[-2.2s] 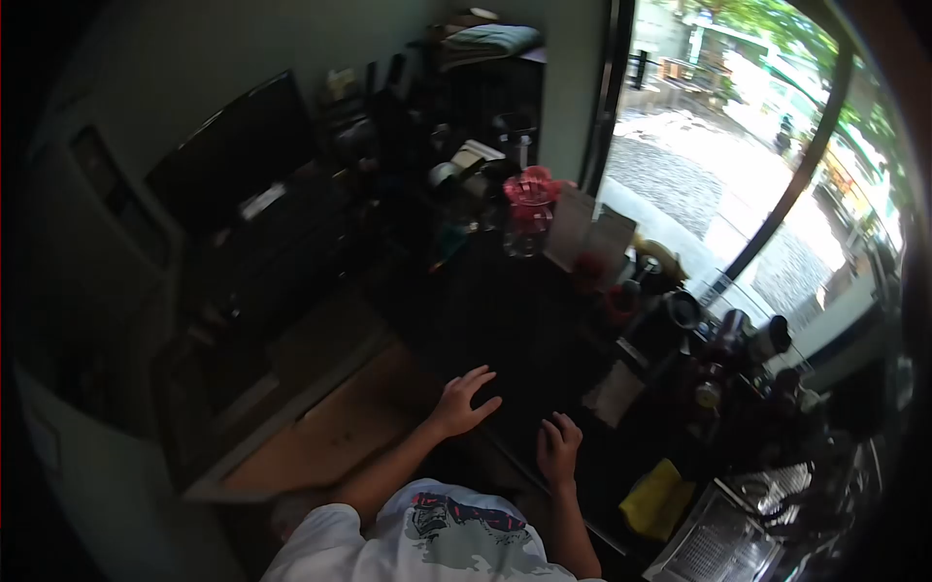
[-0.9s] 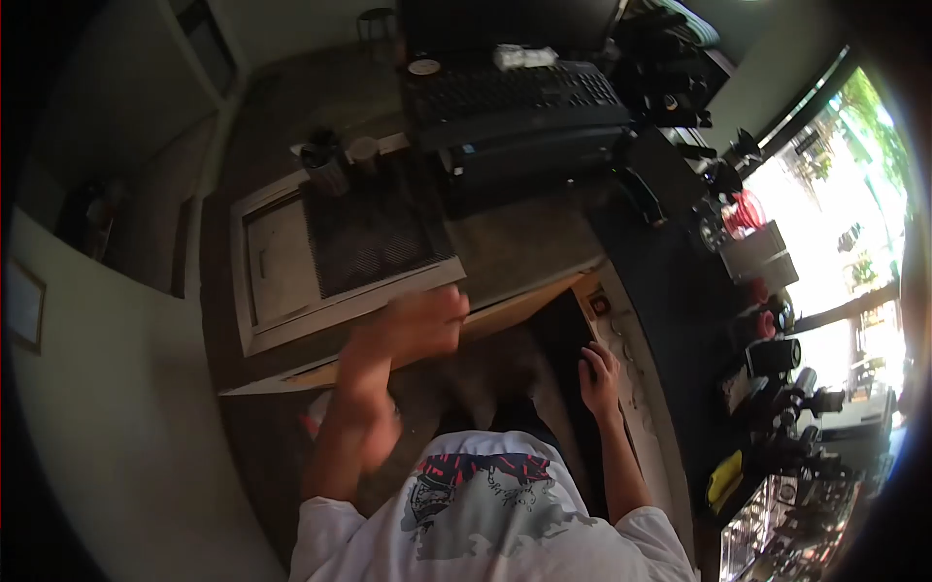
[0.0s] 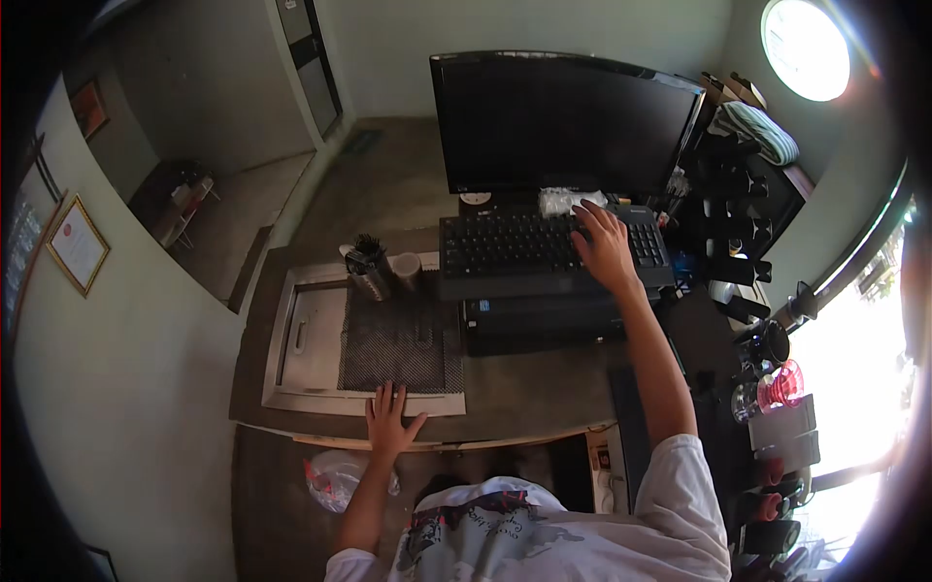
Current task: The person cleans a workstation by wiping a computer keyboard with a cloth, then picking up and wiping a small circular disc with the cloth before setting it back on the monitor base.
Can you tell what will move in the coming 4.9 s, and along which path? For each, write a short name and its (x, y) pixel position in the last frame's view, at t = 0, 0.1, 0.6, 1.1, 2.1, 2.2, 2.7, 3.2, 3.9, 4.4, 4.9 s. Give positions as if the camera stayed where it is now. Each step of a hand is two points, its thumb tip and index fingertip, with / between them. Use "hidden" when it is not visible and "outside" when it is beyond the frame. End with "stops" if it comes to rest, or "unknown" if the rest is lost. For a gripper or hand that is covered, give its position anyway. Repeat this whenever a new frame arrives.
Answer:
white roll in clear plastic wrap: (568, 202) (568, 202) (566, 206) (566, 209) (564, 241) (552, 266) (452, 355) (406, 377) (399, 365) stops
left hand: (424, 416)/(401, 389) (423, 416)/(400, 388) (423, 417)/(402, 389) (423, 417)/(400, 389) (423, 417)/(400, 388) (421, 416)/(399, 387) (427, 396)/(431, 355) (393, 380)/(394, 372) (388, 369)/(385, 352) (370, 375)/(357, 357) (474, 453)/(476, 436)
right hand: (578, 234)/(579, 209) (575, 222)/(574, 195) (580, 217)/(577, 197) (583, 225)/(578, 209) (576, 268)/(570, 230) (569, 286)/(564, 255) (472, 366)/(455, 347) (422, 393)/(420, 366) (425, 379)/(426, 354) (459, 397)/(464, 375) (566, 470)/(575, 456)

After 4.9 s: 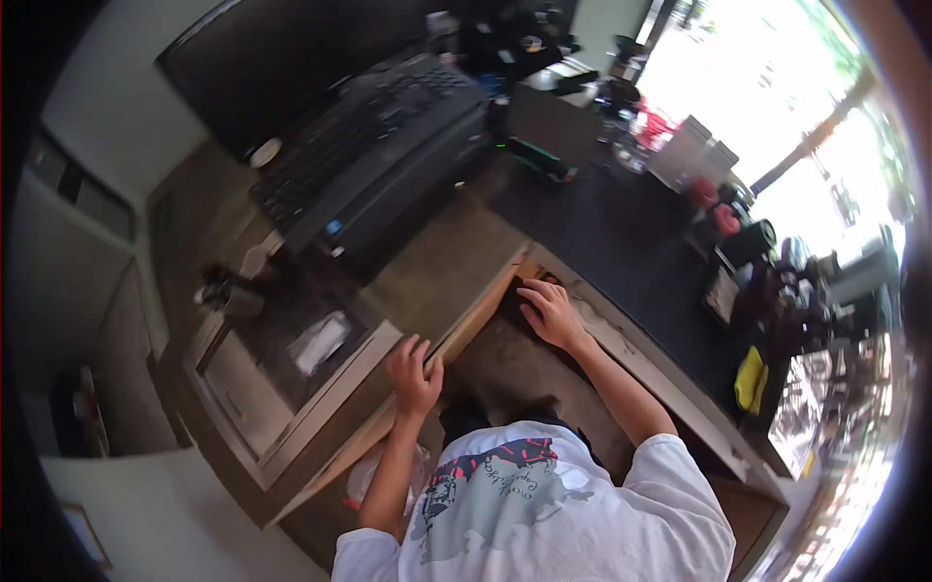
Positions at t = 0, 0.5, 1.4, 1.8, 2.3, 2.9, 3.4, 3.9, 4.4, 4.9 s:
grey-pink cleaning cloth: (721, 294) (721, 294) (721, 294) (727, 304) (745, 326) (603, 318) (454, 301) (495, 143) (464, 103) (378, 172)
left hand: (439, 360)/(427, 343) (602, 350)/(608, 332) (703, 337)/(715, 315) (726, 328)/(734, 315) (765, 319)/(774, 315) (638, 304)/(640, 287) (414, 262)/(412, 254) (310, 258)/(290, 254) (325, 231)/(278, 240) (300, 249)/(276, 247)
right hand: (526, 307)/(522, 290) (701, 354)/(706, 344) (707, 391)/(717, 377) (705, 389)/(716, 376) (757, 348)/(761, 330) (619, 326)/(614, 317) (459, 283)/(445, 279) (505, 119)/(492, 112) (458, 120)/(456, 98) (370, 203)/(358, 174)

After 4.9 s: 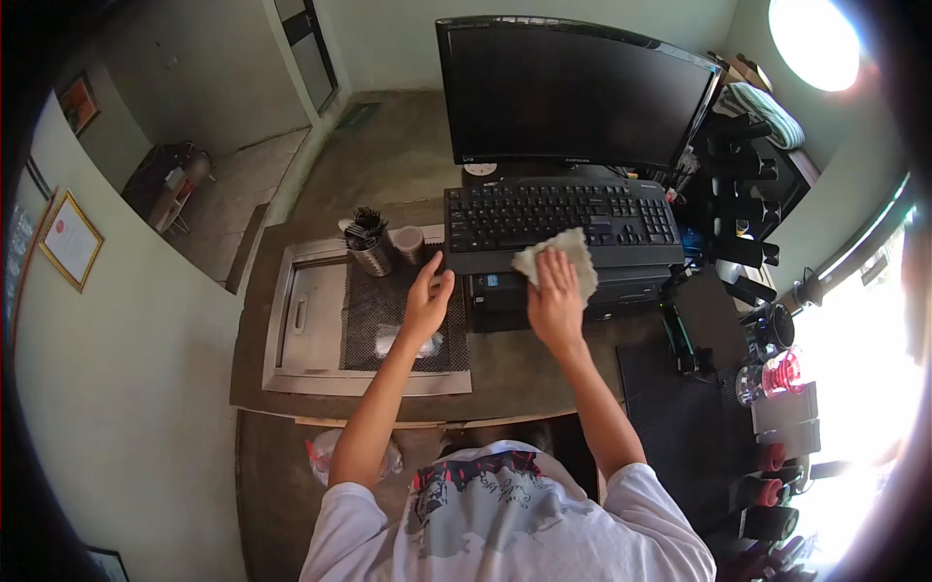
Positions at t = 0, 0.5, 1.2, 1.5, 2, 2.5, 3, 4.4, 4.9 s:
grey-pink cleaning cloth: (558, 263) (482, 265) (673, 248) (621, 259) (475, 272) (561, 282) (531, 265) (521, 261) (635, 256)
left hand: (454, 275)/(437, 251) (429, 235)/(428, 225) (455, 274)/(448, 256) (454, 277)/(446, 257) (412, 249)/(443, 258) (447, 265)/(446, 253) (449, 272)/(446, 250) stops
right hand: (534, 284)/(543, 254) (458, 285)/(458, 256) (665, 254)/(670, 245) (600, 272)/(610, 248) (454, 299)/(451, 266) (586, 257)/(574, 250) (508, 286)/(509, 258) (515, 285)/(507, 260) (633, 275)/(635, 248)

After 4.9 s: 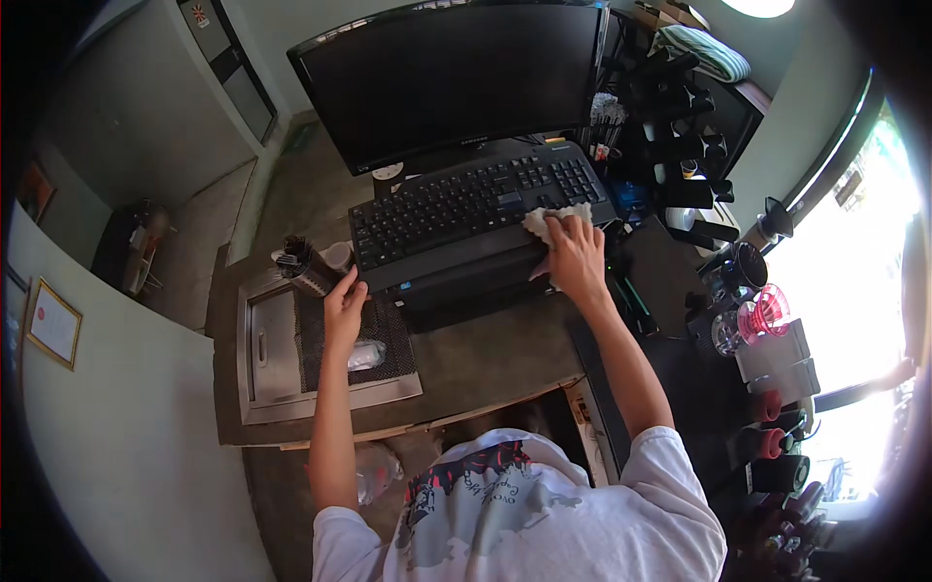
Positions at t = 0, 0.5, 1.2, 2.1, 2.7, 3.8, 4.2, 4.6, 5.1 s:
grey-pink cleaning cloth: (556, 226) (595, 224) (573, 249) (481, 246) (534, 269) (572, 166) (505, 175) (436, 187) (552, 165)
right hand: (554, 246)/(550, 217) (599, 228)/(604, 207) (588, 242)/(584, 214) (465, 281)/(454, 248) (562, 239)/(550, 225) (528, 153)/(541, 153) (454, 164)/(472, 175) (388, 192)/(400, 184) (545, 161)/(558, 161)

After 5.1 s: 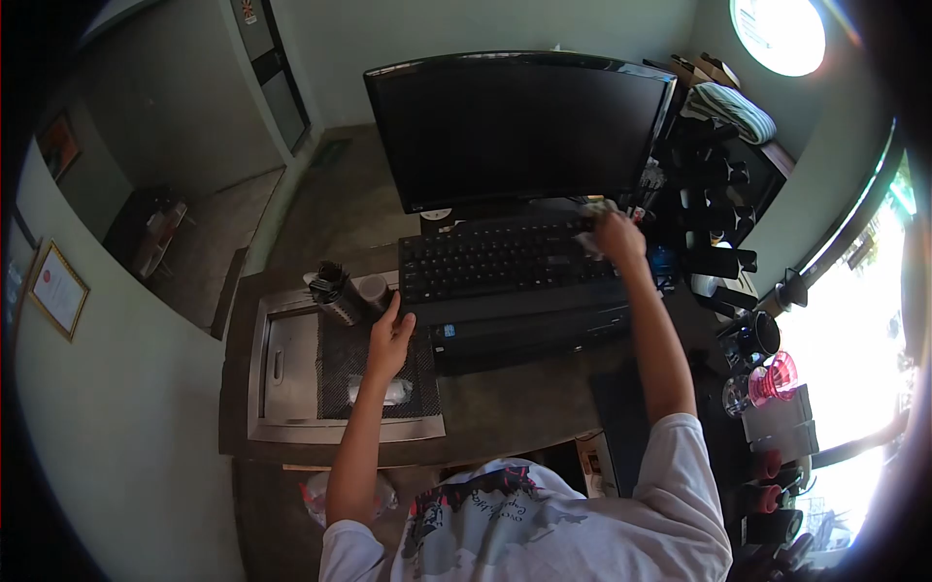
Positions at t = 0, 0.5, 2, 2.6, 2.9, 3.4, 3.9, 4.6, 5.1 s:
grey-pink cleaning cloth: (597, 227) (565, 217) (566, 220) (493, 226) (585, 213) (599, 238) (602, 231) (629, 230) (645, 264)
right hand: (592, 223)/(603, 223) (564, 218)/(564, 206) (549, 220)/(550, 213) (492, 236)/(487, 218) (586, 227)/(588, 219) (598, 233)/(601, 223) (590, 230)/(591, 213) (618, 225)/(620, 218) (633, 256)/(644, 260)

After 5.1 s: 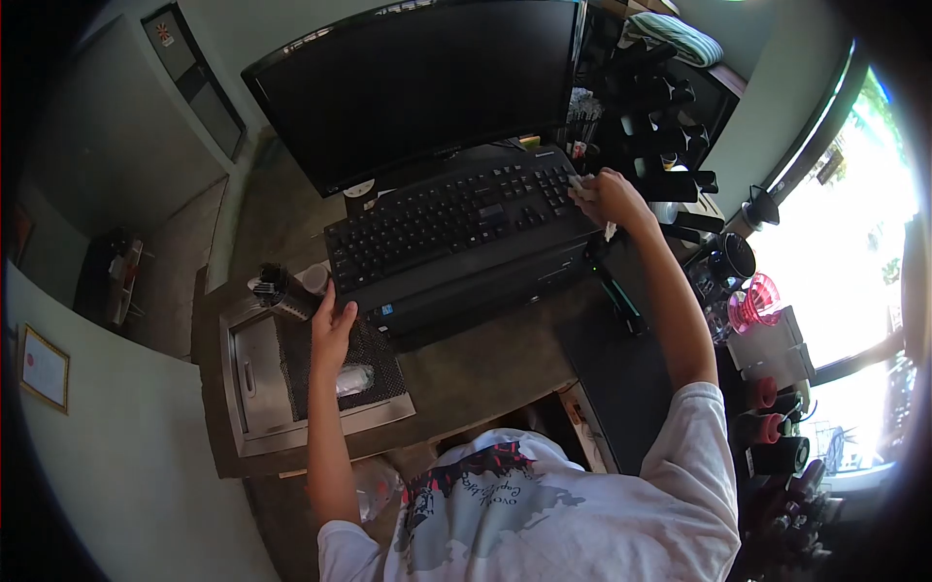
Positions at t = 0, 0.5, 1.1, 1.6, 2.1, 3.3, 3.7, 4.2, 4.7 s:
grey-pink cleaning cloth: (588, 199) (582, 222) (540, 188) (550, 228) (538, 220) (513, 212) (528, 259) (506, 210) (513, 205)
right hand: (572, 193)/(587, 195) (584, 208)/(573, 201) (524, 198)/(524, 176) (540, 228)/(543, 204) (547, 218)/(542, 194) (509, 229)/(509, 211) (528, 226)/(526, 216) (495, 180)/(496, 174) (497, 186)/(491, 177)

